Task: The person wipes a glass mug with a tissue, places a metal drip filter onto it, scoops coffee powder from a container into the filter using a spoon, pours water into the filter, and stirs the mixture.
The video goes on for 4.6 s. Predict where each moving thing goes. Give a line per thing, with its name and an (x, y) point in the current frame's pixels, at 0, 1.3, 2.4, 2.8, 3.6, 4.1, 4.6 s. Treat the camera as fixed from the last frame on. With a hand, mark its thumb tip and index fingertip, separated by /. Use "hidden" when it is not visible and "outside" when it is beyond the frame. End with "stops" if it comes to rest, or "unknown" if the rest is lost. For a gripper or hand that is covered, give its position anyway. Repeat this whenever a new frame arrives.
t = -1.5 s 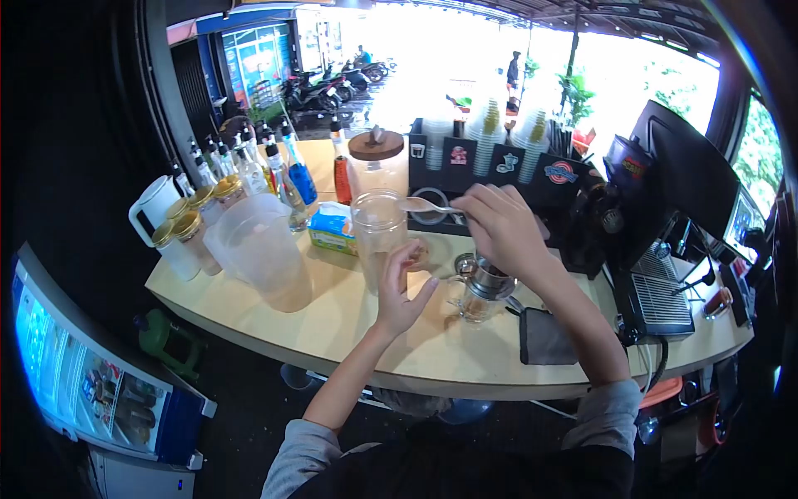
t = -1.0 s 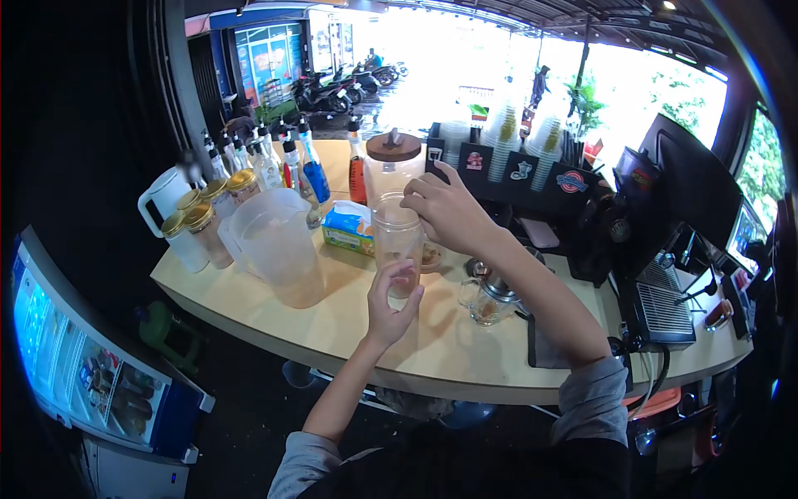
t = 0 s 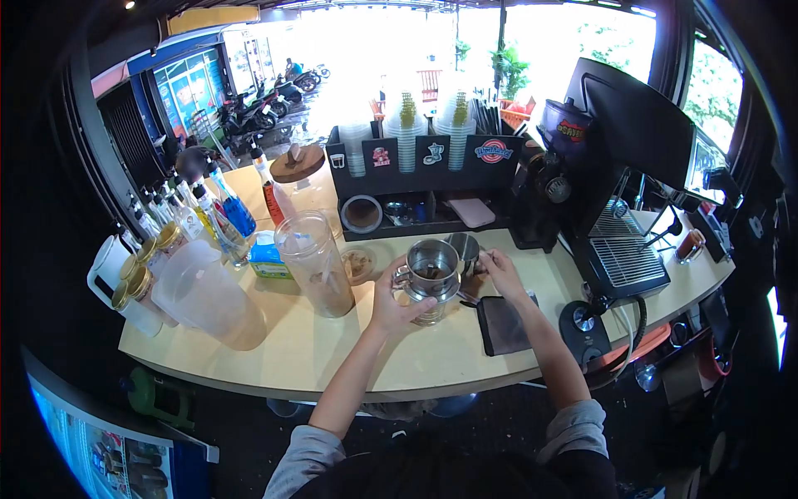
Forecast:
small steel pitcher: (464, 253) (462, 226) (455, 227) (454, 227) (456, 224) (442, 221) (446, 225)
right hand: (483, 254)/(480, 259) (468, 210)/(489, 207) (457, 211)/(476, 207) (456, 212)/(477, 208) (461, 209)/(481, 204) (447, 204)/(464, 200) (451, 208)/(467, 202)

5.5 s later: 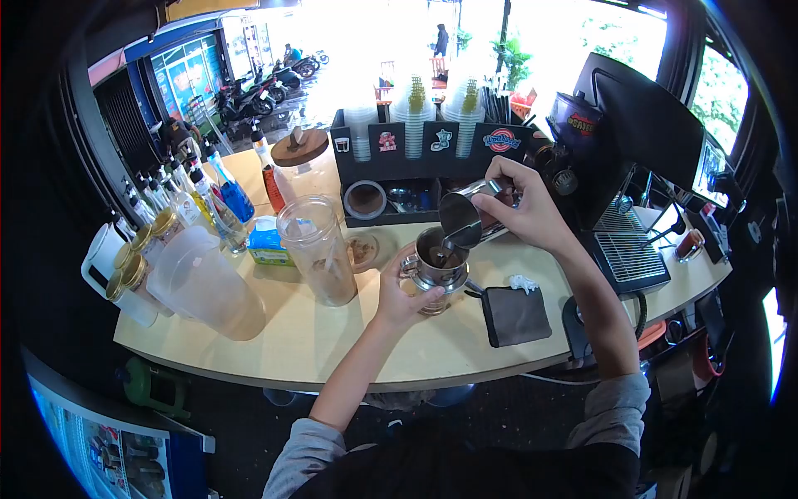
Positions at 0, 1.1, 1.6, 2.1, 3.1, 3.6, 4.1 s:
small steel pitcher: (470, 216) (478, 235) (477, 228) stops
metal stirring spoon: (474, 288) (474, 288) (471, 290) (518, 233) (477, 246) (478, 250) (470, 255)
right hand: (474, 200)/(495, 194) (503, 228)/(505, 232) (472, 278)/(471, 273) (529, 236)/(527, 231) (474, 251)/(465, 246) (475, 259)/(466, 250) (473, 260)/(468, 252)

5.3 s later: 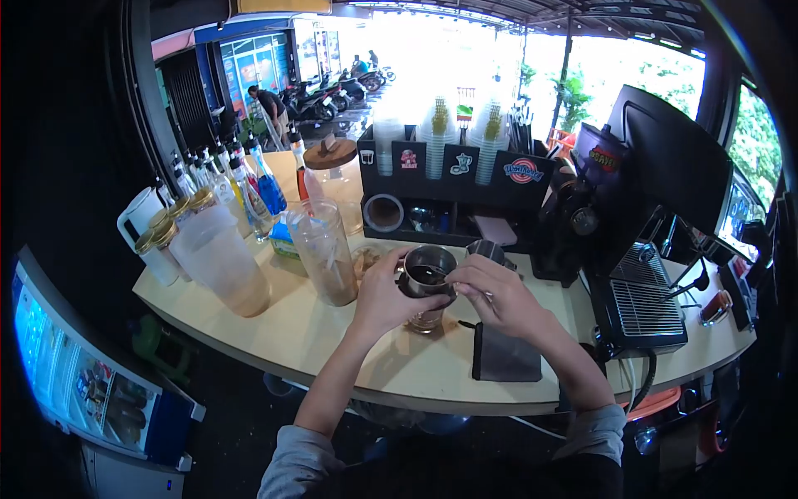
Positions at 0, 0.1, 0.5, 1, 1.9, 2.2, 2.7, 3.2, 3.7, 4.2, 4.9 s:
metal stirring spoon: (456, 284) (453, 273) (454, 271) (462, 269) (451, 272) (452, 275) (454, 269) (462, 255) (471, 256) (469, 257) (454, 237)
left hand: (445, 298)/(415, 252) (444, 295)/(415, 252) (440, 294)/(415, 250) (434, 291)/(415, 237) (430, 290)/(419, 231) (430, 290)/(419, 232) (428, 291)/(419, 232) (423, 291)/(426, 229) (424, 293)/(433, 230) unknown
right hand: (458, 288)/(451, 280) (462, 278)/(455, 271) (463, 280)/(460, 270) (469, 279)/(464, 261) (469, 301)/(459, 283) (473, 296)/(460, 282) (473, 286)/(465, 272) (479, 268)/(470, 260) (501, 251)/(489, 255) (492, 241)/(478, 246) (452, 219)/(450, 232)

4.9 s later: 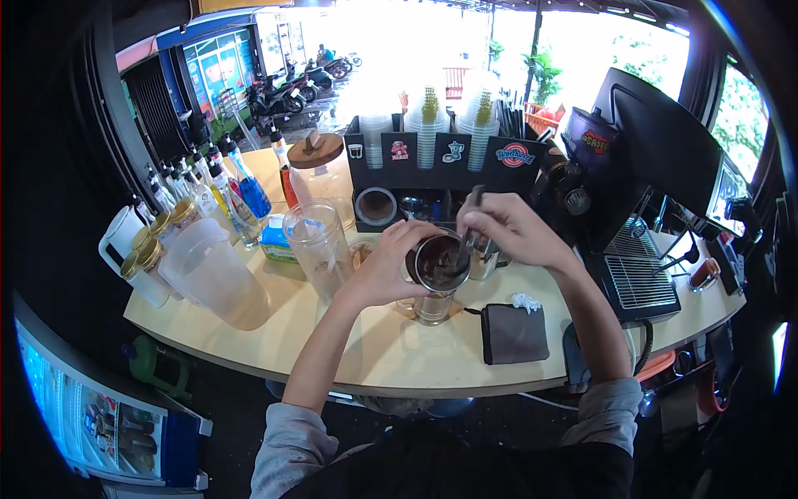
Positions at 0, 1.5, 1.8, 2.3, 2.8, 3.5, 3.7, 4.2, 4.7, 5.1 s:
left hand: (435, 291)/(440, 233) (448, 291)/(429, 230) (452, 280)/(420, 229) (449, 285)/(424, 225) (435, 281)/(415, 215) (433, 288)/(425, 223) (433, 288)/(425, 225) (431, 280)/(413, 222) (432, 284)/(425, 225) (435, 288)/(425, 226)
right hand: (465, 217)/(462, 229) (471, 209)/(464, 228) (471, 210)/(463, 226) (478, 211)/(467, 222) (488, 214)/(475, 224) (484, 206)/(473, 218) (480, 203)/(470, 215) (476, 209)/(466, 218) (470, 199)/(461, 214) (466, 198)/(461, 210)

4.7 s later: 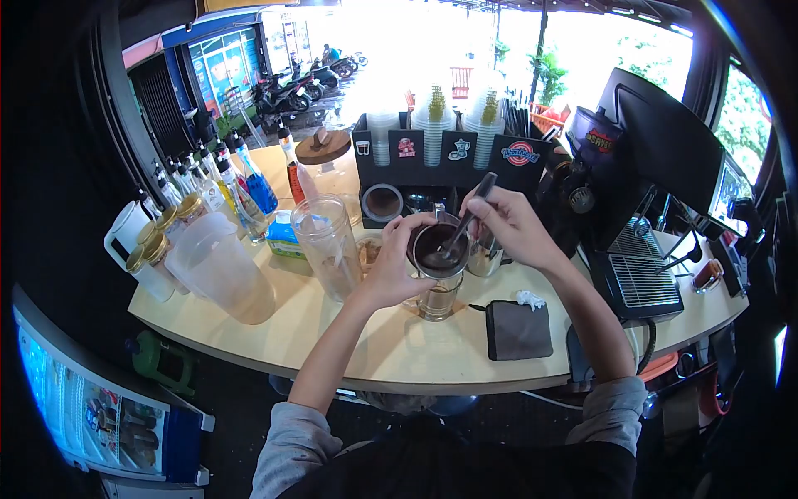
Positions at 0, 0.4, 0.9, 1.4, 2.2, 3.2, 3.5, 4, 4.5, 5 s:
left hand: (437, 278)/(432, 220) (441, 282)/(432, 220) (440, 283)/(432, 221) (441, 281)/(432, 220) (444, 273)/(425, 215) (438, 284)/(430, 223) (455, 281)/(434, 222) (443, 281)/(440, 219) stops
right hand: (476, 193)/(467, 208) (472, 192)/(467, 205) (464, 200)/(464, 212) (463, 207)/(465, 220) (481, 211)/(474, 220) (482, 210)/(475, 218) (484, 214)/(476, 221) (485, 204)/(477, 217) (482, 203)/(475, 217) (477, 201)/(472, 210)

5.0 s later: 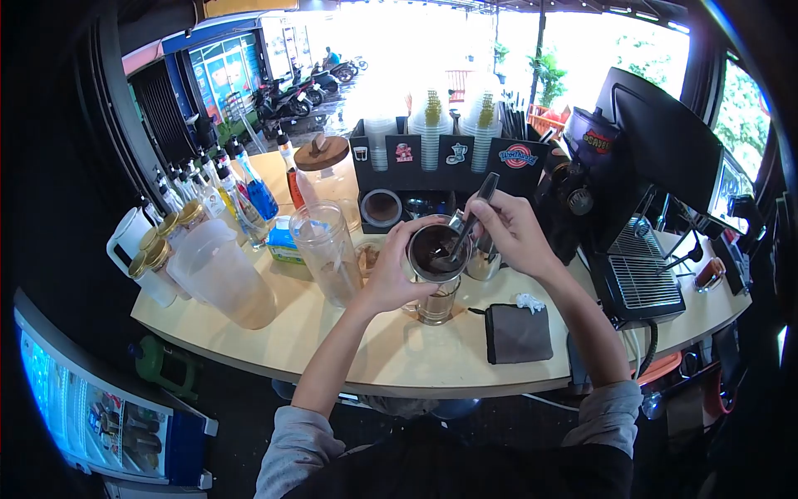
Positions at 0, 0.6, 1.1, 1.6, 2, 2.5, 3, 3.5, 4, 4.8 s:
metal stirring spoon: (470, 221) (468, 217) (461, 230) (464, 221) (453, 222) (462, 225) (463, 229) (461, 234) (467, 230) (470, 226)
left hand: (440, 285)/(437, 222) (440, 286)/(438, 221) (452, 285)/(441, 227) (441, 287)/(441, 223) (440, 289)/(441, 227) (446, 275)/(425, 219) (445, 275)/(423, 222) (445, 272)/(420, 220) (449, 273)/(419, 222) (453, 286)/(429, 233)
right hand: (472, 205)/(467, 214) (473, 198)/(466, 207) (463, 217)/(461, 228) (467, 201)/(465, 216) (449, 214)/(454, 226) (466, 210)/(458, 216) (472, 213)/(465, 219) (467, 227)/(463, 228) (476, 214)/(468, 221) (478, 212)/(475, 216)

